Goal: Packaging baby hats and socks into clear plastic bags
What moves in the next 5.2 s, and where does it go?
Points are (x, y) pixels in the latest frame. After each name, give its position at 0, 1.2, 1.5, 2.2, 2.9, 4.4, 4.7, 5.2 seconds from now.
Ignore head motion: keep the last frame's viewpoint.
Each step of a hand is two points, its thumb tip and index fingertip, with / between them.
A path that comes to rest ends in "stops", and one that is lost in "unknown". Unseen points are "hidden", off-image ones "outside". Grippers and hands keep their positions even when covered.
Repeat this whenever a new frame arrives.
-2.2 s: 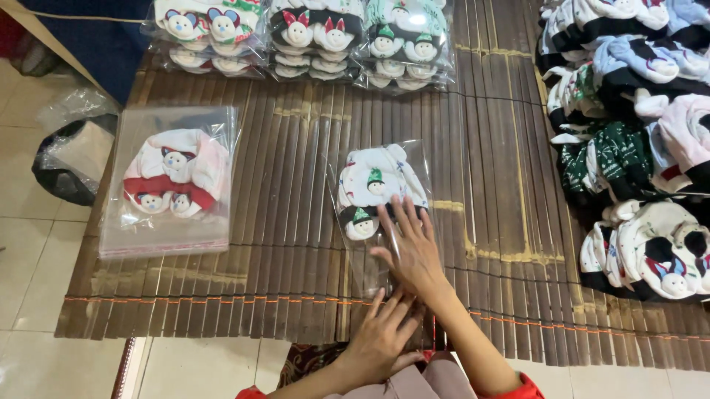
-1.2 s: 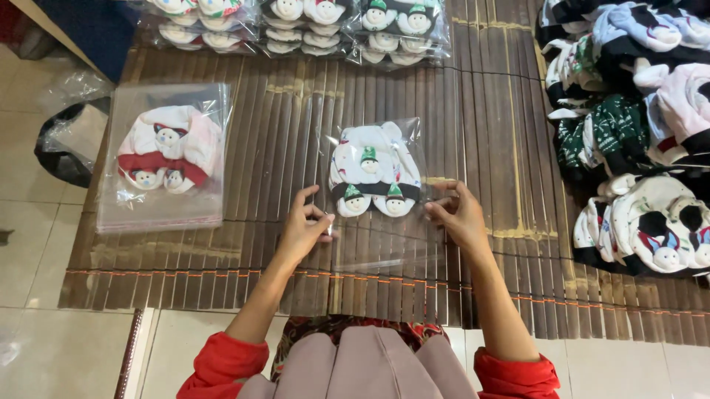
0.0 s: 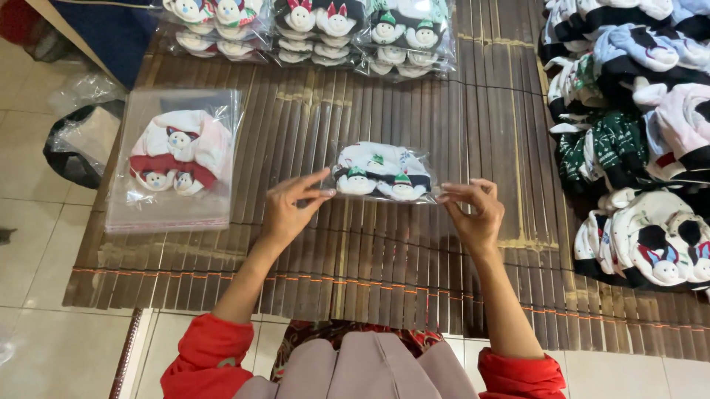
bagged white hat and socks set with green elf faces: (383, 174) (380, 206) (382, 222) (382, 181) (361, 63) outside outside outside
left hand: (328, 198)/(330, 171) (344, 236)/(312, 193) (335, 246)/(313, 222) (327, 213)/(335, 180) (315, 83)/(313, 54) (310, 52)/(307, 4) (312, 58)/outside (389, 186)/(401, 143)
right hand: (438, 195)/(442, 188) (413, 232)/(428, 222) (425, 247)/(434, 230) (429, 214)/(427, 180) (399, 104)/(410, 69) (352, 46)/(352, 8) (349, 46)/(352, 8) (430, 165)/(438, 131)

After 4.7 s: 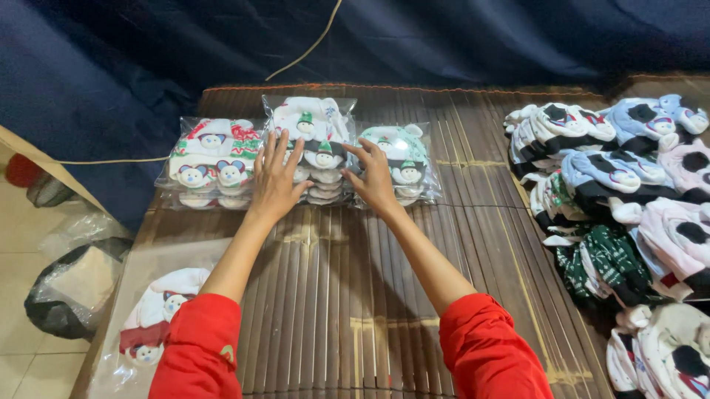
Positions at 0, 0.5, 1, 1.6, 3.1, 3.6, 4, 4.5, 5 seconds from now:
white baby hat with black brim and bunny face: (679, 335) (679, 335) (679, 335) (667, 330) (422, 319) (431, 321) (430, 322) (427, 319) (439, 308)
white baby sock with bunny face: outside outside outside hidden (447, 324) (509, 303) (520, 321) stops
white baby sock with bunny face: (698, 367) (698, 367) (698, 367) hidden (421, 355) (422, 353) (427, 354) (450, 313) (434, 340)
left hand: (309, 185)/(303, 140) (395, 299)/(400, 254) (591, 387)/(599, 375) (635, 323)/(661, 335) (432, 394)/(434, 335) (433, 382)/(429, 323) (430, 386)/(426, 314) (423, 367)/(427, 349) (419, 356)/(427, 356)
right hand: (342, 173)/(342, 145) (434, 279)/(436, 246) (664, 386)/(681, 343) outside (462, 346)/(446, 326) (530, 330)/(510, 302) (495, 360)/(472, 334) (468, 325)/(468, 313) (435, 361)/(437, 351)

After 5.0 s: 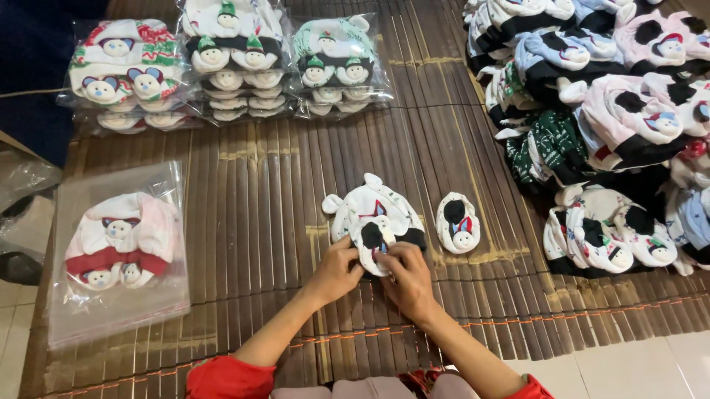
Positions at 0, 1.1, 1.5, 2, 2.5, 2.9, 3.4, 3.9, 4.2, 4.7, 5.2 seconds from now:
white baby sock with bunny face: (458, 223) (458, 223) (458, 223) (449, 212) (436, 225) (395, 249) hidden hidden hidden hidden (399, 257)
white baby sock with bunny face: (376, 246) (371, 270) (375, 268) (377, 270) (377, 270) (377, 270) (377, 270) (377, 270) (377, 270) (377, 270) (365, 265)
left hand: (363, 262)/(370, 261) (354, 272)/(382, 249) (362, 267)/(381, 257) (378, 241)/(399, 238) (394, 238)/(403, 236) (390, 234)/(400, 227) (384, 245)/(401, 215) (378, 242)/(384, 215) (387, 256)/(402, 241) (377, 272)/(386, 238) (353, 257)/(365, 246)
right hand: (377, 264)/(376, 255) (380, 275)/(371, 260) (391, 276)/(383, 269) (453, 239)/(441, 219) (455, 240)/(453, 229) (394, 270)/(383, 262) (391, 254)/(385, 244) (391, 253)/(390, 247) (398, 254)/(397, 251) (413, 260)/(399, 256) (368, 281)/(362, 273)

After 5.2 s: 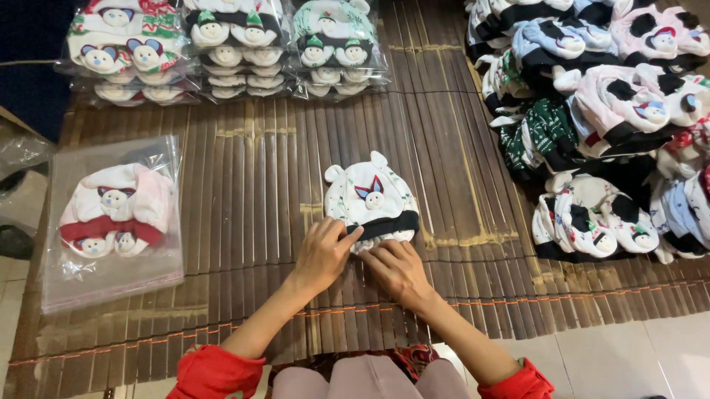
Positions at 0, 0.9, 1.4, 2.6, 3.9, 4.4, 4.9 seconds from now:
left hand: (350, 239)/(362, 228) (381, 229)/(392, 223) (383, 221)/(382, 229) (387, 235)/(387, 235) (349, 240)/(355, 235) (352, 242)/(350, 243) (351, 245)/(348, 242)
right hand: (365, 260)/(358, 252) (399, 238)/(395, 233) (396, 244)/(392, 241) (404, 230)/(401, 235) (369, 244)/(367, 233) (363, 246)/(368, 242) (360, 247)/(367, 243)

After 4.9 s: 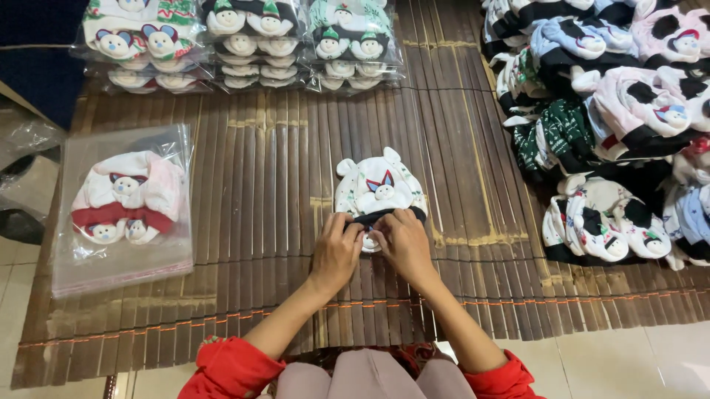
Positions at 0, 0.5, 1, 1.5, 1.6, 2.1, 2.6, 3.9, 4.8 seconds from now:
left hand: (363, 233)/(360, 229) (364, 235)/(367, 234) (360, 239)/(360, 230) (359, 236)/(357, 236) (360, 238)/(356, 236) (368, 238)/(366, 235) (365, 234)/(359, 235) (393, 275)/(391, 225) (193, 244)/(180, 231)
right hand: (371, 234)/(378, 231) (379, 234)/(379, 223) (390, 225)/(385, 207) (388, 219)/(377, 207) (393, 218)/(383, 210) (385, 234)/(382, 238) (385, 228)/(388, 230) (416, 228)/(403, 215) (343, 255)/(330, 245)

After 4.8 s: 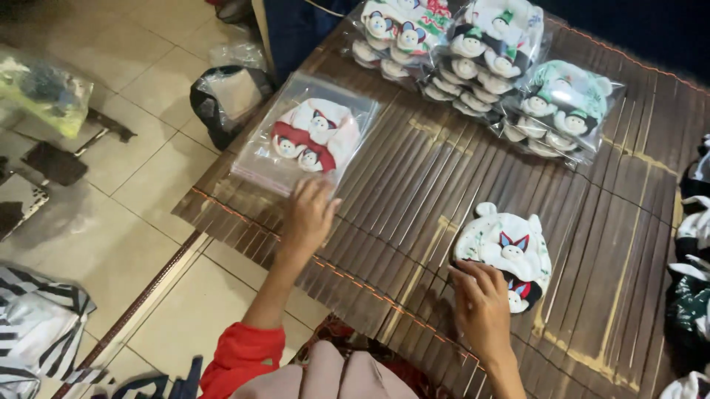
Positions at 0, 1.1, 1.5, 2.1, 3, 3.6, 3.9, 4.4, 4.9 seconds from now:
white baby hat with black brim and bunny face: (505, 253) (505, 253) (505, 253) (505, 253) (504, 245) (536, 269) (540, 273) (554, 281) (553, 279)
white baby sock with bunny face: (518, 297) (518, 297) (518, 297) (518, 297) (508, 292) (543, 320) (546, 324) (553, 337) hidden
white baby sock with bunny face: hidden (478, 277) (478, 277) (476, 277) (474, 278) (505, 302) (511, 306) (526, 325) hidden
bagged pink hat and socks set with red brim: (314, 135) (301, 96) (295, 96) (309, 125) (315, 130) stops
empty clear plastic bag: hidden (325, 153) (320, 149) (404, 199) (438, 171) (439, 198) stops
left hand: (335, 199)/(333, 183) (280, 132)/(279, 101) (278, 132)/(275, 102) (317, 177)/(320, 136) (432, 228)/(450, 200) (473, 263)/(488, 245) (504, 293)/(476, 261) (526, 298)/(510, 260) (425, 243)/(426, 234)
right hand: (455, 284)/(450, 268) (337, 171)/(327, 178) (314, 157)/(313, 168) (453, 218)/(441, 221) (527, 265)/(547, 272) (564, 287)/(589, 286) (556, 291)/(596, 287) (557, 302)/(562, 297) (531, 303)/(549, 301)

